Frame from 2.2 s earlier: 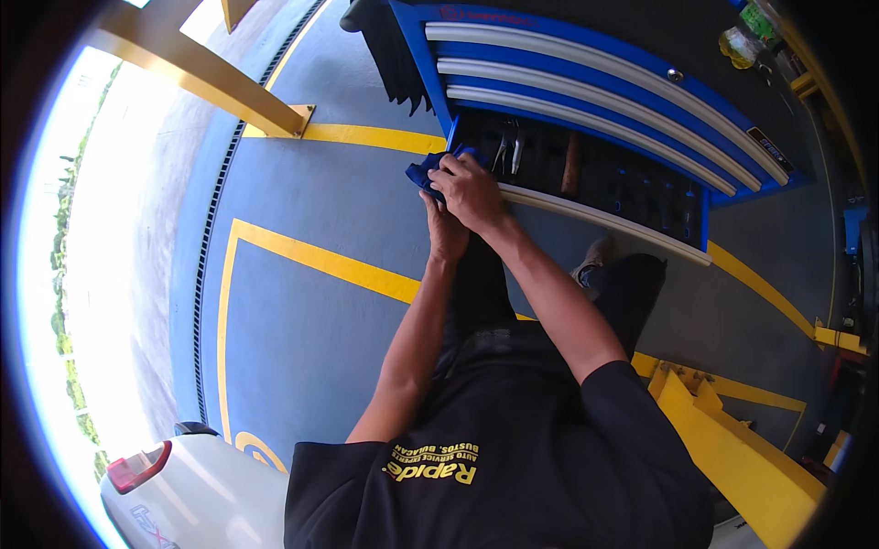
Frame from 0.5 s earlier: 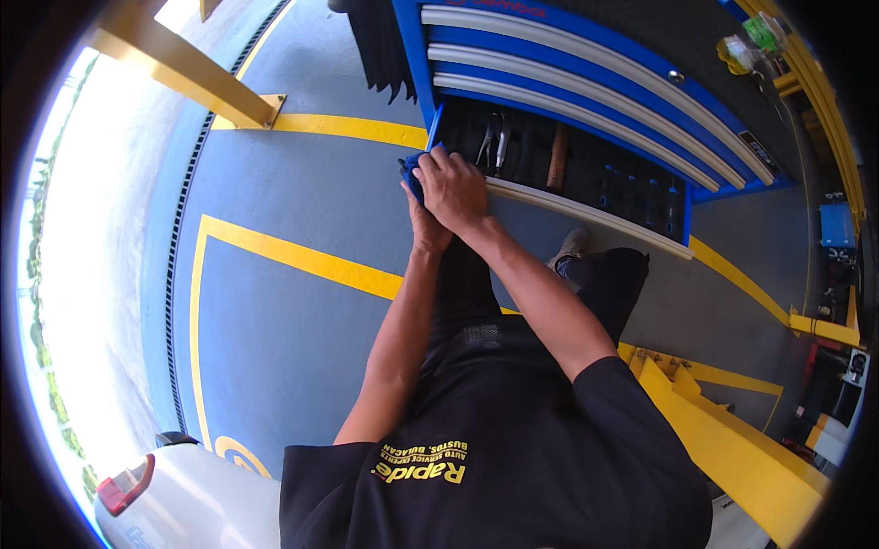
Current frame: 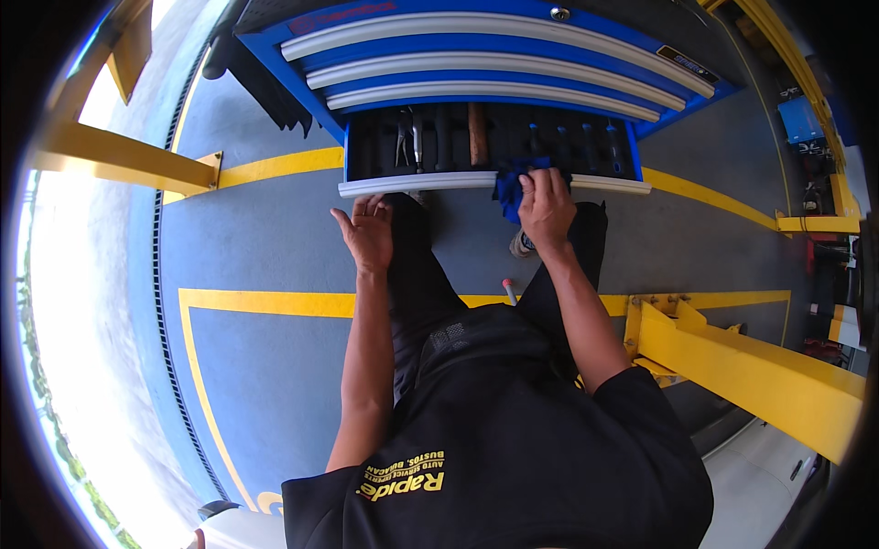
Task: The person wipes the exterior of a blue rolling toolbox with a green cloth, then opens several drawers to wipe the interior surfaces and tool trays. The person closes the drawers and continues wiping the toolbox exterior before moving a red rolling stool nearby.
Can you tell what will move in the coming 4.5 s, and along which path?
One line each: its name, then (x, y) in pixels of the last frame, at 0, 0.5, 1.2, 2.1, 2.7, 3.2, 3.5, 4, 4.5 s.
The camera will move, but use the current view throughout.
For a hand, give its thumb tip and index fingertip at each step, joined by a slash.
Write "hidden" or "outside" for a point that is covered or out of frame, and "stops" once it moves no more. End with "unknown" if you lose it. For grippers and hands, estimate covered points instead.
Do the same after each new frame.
blue-green cloth: (519, 185) (633, 155) (460, 127) (450, 143) (393, 116) (546, 115) (399, 116) (569, 121) (470, 132)
blue drawer with pliers and hammer: (490, 148) (493, 131) (489, 107) (472, 114) stops
left hand: (331, 210)/(368, 198) (395, 196)/(374, 188) (397, 191)/(384, 194) (394, 190)/(383, 196) (395, 189)/(383, 193) (389, 192)/(379, 197) (394, 190)/(384, 195) stops
right hand: (522, 174)/(530, 176) (647, 154)/(644, 153) (481, 120)/(503, 112) (470, 140)/(477, 135) (394, 127)/(401, 108) (547, 109)/(550, 105) (409, 119)/(407, 111) (564, 124)/(570, 119) (472, 134)/(477, 128)

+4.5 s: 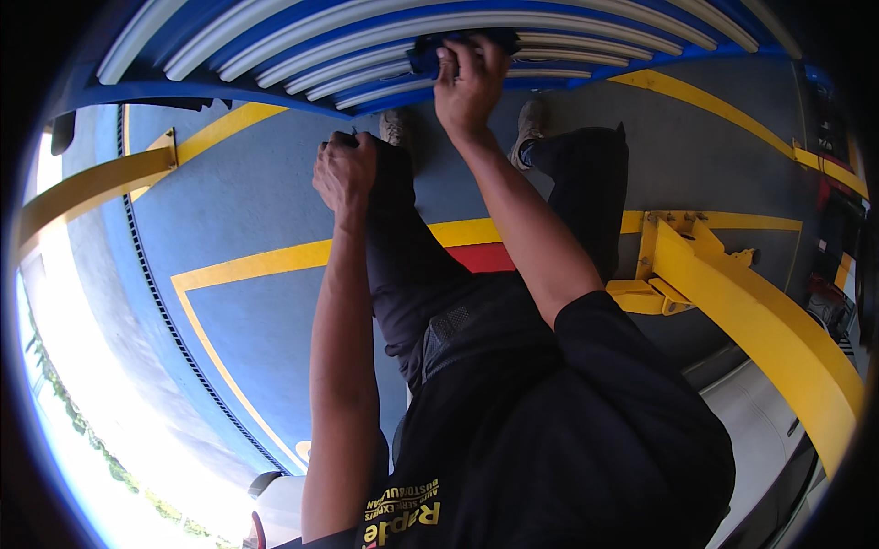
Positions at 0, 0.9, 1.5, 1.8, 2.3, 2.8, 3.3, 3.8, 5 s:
blue-green cloth: (446, 49) (451, 46) (597, 49) (311, 80) (523, 40) (532, 77) (311, 152) (521, 96) (555, 88)
blue drawer with sockets: (529, 52) (529, 52) (529, 52) (529, 52) (457, 55) (457, 61) (471, 72) stops
left hand: (358, 135)/(347, 142) (359, 132)/(347, 139) (345, 146)/(336, 152) (342, 153)/(327, 157) (335, 156)/(326, 162) (336, 156)/(324, 161) (337, 151)/(323, 162) (335, 148)/(317, 165) (341, 139)/(314, 152)
right hand: (449, 51)/(455, 43) (473, 40)/(496, 39) (603, 45)/(614, 48) (328, 70)/(353, 57) (536, 35)/(533, 28) (544, 74)/(561, 66) (329, 152)/(313, 145) (522, 107)/(512, 94) (549, 100)/(560, 76)

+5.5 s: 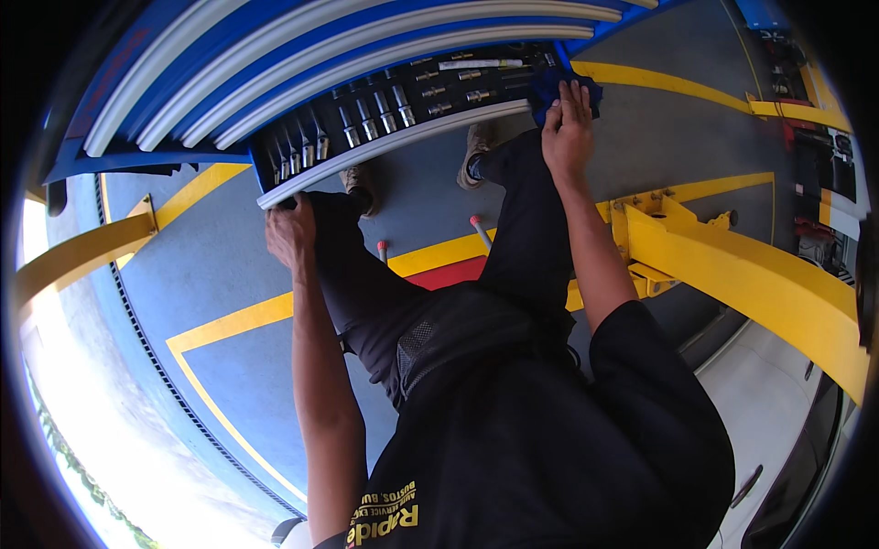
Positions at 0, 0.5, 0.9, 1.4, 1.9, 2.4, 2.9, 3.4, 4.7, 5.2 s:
blue-green cloth: (560, 93) (513, 92) (543, 85) (574, 75) (577, 92) (583, 96) (558, 86) (340, 133) (276, 171) (288, 167)
left hand: (298, 190)/(275, 204) (296, 193)/(276, 204) (300, 194)/(282, 204) (300, 193)/(290, 203) (300, 190)/(282, 199) (299, 187)/(285, 198) (305, 193)/(292, 202) (303, 199)/(292, 208) (301, 190)/(288, 199) (287, 201)/(277, 211)
right hand: (551, 101)/(555, 81) (514, 106)/(517, 85) (544, 89)/(557, 78) (584, 75)/(584, 75) (585, 87)/(581, 87) (596, 93)/(591, 89) (566, 89)/(581, 81) (339, 154)/(331, 129) (292, 176)/(275, 157) (303, 172)/(292, 150)

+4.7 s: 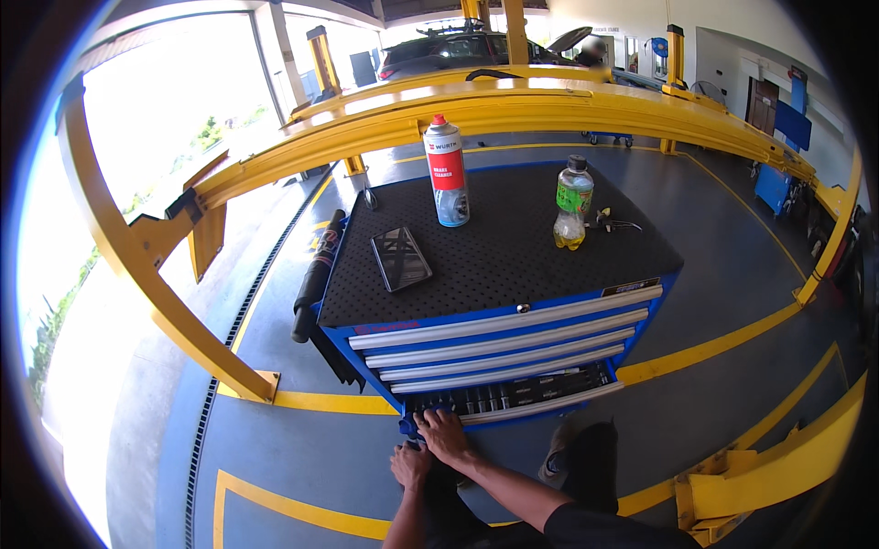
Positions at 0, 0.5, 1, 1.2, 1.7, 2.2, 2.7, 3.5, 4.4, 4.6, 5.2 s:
blue-green cloth: (415, 423) (423, 424) (524, 400) (607, 384) (539, 384) (413, 403) (545, 395) (524, 420) (409, 441) (443, 444) (425, 440)
right hand: (424, 431)/(417, 414) (431, 431)/(429, 414) (528, 410)/(532, 396) (604, 394)/(611, 381) (542, 385)/(551, 380) (424, 407)/(438, 399) (547, 394)/(546, 393) (535, 403)/(534, 402) (419, 442)/(419, 434) (454, 439)/(455, 432) (436, 436)/(439, 431)

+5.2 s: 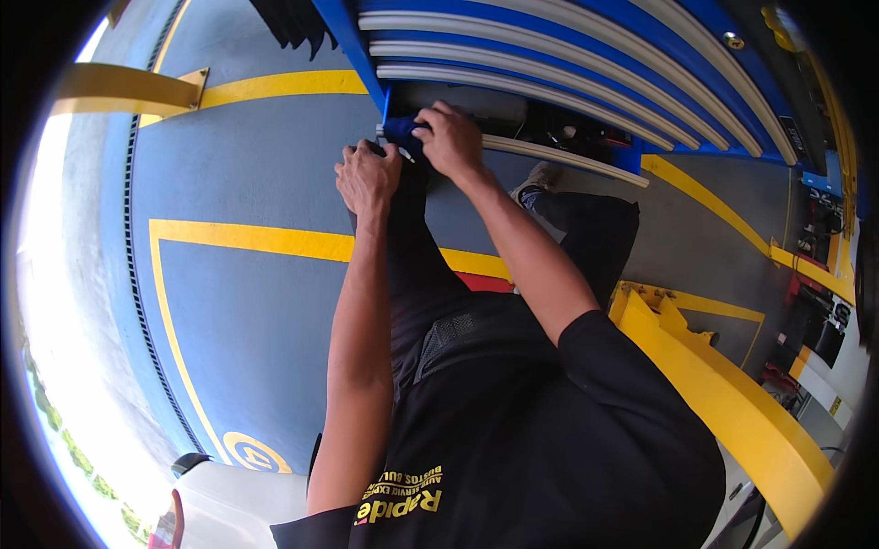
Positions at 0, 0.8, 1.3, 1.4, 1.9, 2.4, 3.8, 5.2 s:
blue-green cloth: (404, 133) (543, 151) (479, 141) (516, 149) (484, 143) (445, 143) (487, 142) (577, 158)
left hand: (387, 146)/(369, 150) (395, 142)/(375, 145) (392, 144)/(372, 146) (391, 144)/(371, 147) (396, 141)/(378, 142) (397, 142)/(378, 143) (392, 141)/(372, 144) (415, 138)/(408, 117)
right hand: (421, 130)/(427, 124) (549, 153)/(549, 139) (492, 146)/(493, 126) (531, 151)/(534, 136) (498, 140)/(495, 131) (468, 136)/(473, 132) (502, 158)/(510, 134) (562, 169)/(579, 143)

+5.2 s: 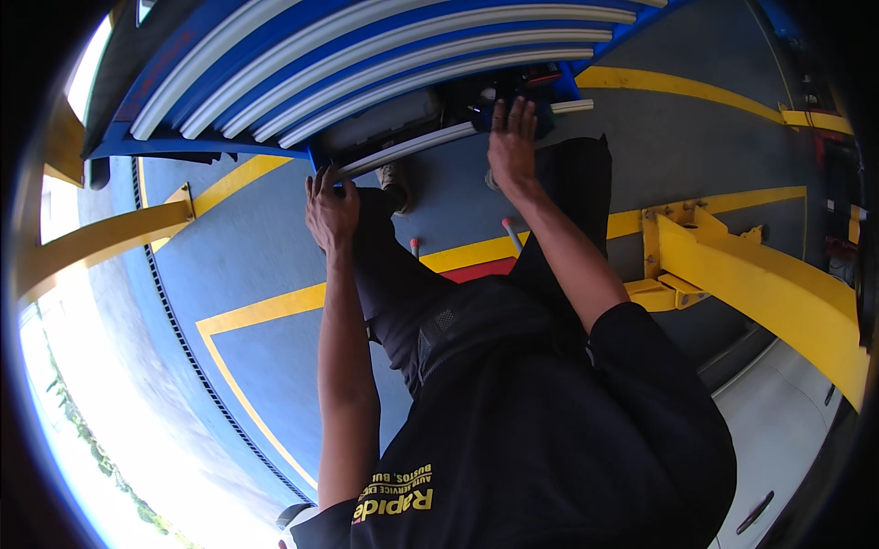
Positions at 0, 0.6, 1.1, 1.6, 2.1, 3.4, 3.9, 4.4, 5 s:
blue-green cloth: (508, 114) (571, 108) (575, 142) (572, 143) (449, 174) (535, 150) (583, 131) (551, 139) (457, 162)
deep blue drawer with gray case: (442, 114) (443, 117) (446, 137) (447, 139) (446, 136) (445, 131) (451, 127) (445, 123) (434, 130)
left hand: (344, 179)/(332, 163) (344, 189)/(334, 173) (347, 219)/(337, 212) (348, 217)/(338, 213) (347, 215)/(336, 213) (346, 205)/(335, 203) (345, 203)/(333, 200) (344, 200)/(332, 197) (341, 200)/(322, 187)
right hand: (501, 132)/(502, 99) (567, 124)/(564, 95) (568, 162)/(568, 130) (557, 156)/(560, 134) (467, 185)/(463, 167) (540, 136)/(554, 136) (588, 122)/(599, 123) (564, 125)/(574, 127) (451, 148)/(460, 136)

